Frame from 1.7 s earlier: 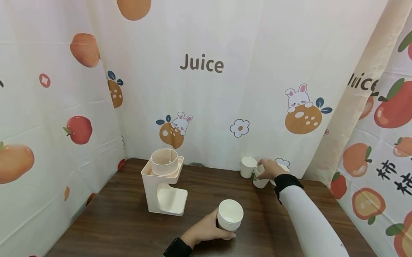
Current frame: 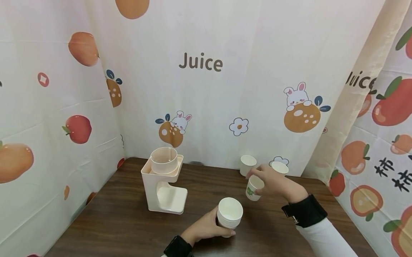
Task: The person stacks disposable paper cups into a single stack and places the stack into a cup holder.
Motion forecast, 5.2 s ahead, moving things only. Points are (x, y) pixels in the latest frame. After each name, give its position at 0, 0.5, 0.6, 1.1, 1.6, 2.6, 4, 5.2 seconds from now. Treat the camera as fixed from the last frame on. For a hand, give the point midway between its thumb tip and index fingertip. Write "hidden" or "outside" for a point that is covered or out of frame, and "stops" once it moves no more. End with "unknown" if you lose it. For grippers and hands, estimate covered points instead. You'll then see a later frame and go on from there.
white paper cup with green logo: (254, 188) (252, 194) (251, 195) (240, 199) (233, 206) (228, 214) hidden hidden
right hand: (252, 188) (249, 195) (249, 196) (238, 202) (230, 210) (224, 220) (236, 201) (247, 173)

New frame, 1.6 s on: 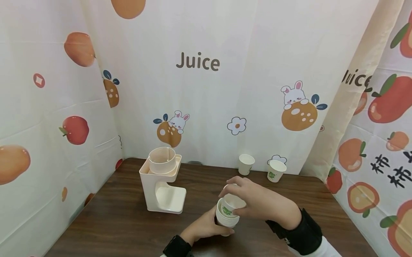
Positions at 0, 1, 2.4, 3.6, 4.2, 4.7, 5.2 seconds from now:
white paper cup with green logo: (231, 204) (226, 213) hidden hidden hidden hidden hidden
right hand: (229, 209) (223, 219) (235, 200) (245, 172) (245, 163) (243, 161) (239, 161)

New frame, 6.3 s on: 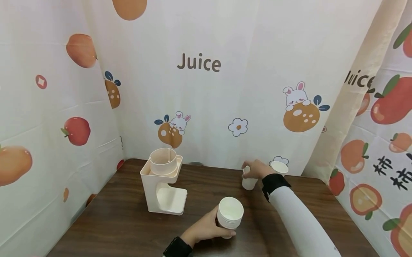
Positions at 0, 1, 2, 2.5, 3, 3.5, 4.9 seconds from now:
white paper cup with green logo: (249, 178) (251, 190) (255, 190) (248, 192) (236, 200) (230, 206) (230, 211)
right hand: (243, 174) (245, 186) (250, 187) (243, 193) (229, 203) (223, 209) (223, 215)

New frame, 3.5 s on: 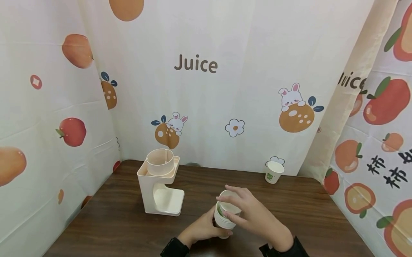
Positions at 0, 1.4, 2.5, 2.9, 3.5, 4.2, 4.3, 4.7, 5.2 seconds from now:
right hand: (221, 209) (221, 215) (254, 196) (261, 188) (273, 175) (271, 167) (271, 166) (269, 167) (268, 171)

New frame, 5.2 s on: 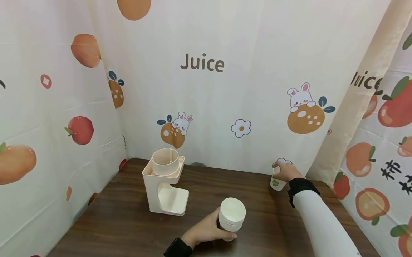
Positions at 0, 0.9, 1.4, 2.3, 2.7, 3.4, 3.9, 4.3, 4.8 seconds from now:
white paper cup with green logo: (278, 179) (273, 186) (270, 192) (262, 192) (251, 194) (239, 202) (234, 209) (232, 212) hidden
right hand: (275, 173) (268, 181) (266, 188) (258, 188) (249, 193) (234, 204) (226, 215) (225, 219) (230, 212)

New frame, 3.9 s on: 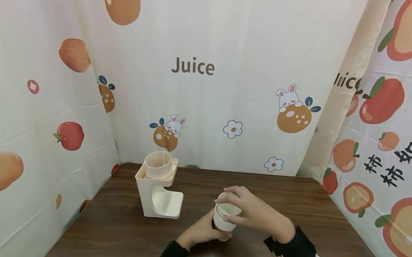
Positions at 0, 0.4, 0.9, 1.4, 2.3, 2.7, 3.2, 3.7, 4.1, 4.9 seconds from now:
stack of white paper cups: (225, 223) (224, 222) (226, 217) (226, 216) (226, 216) (225, 212) (224, 202) (219, 193) (211, 186) (185, 165)
left hand: (230, 221) (229, 221) (229, 222) (229, 222) (224, 220) (223, 216) (222, 205) (217, 198) (209, 191) (182, 168)
right hand: (220, 214) (219, 218) (224, 211) (227, 220) (228, 220) (228, 218) (228, 207) (225, 198) (217, 190) (192, 161)

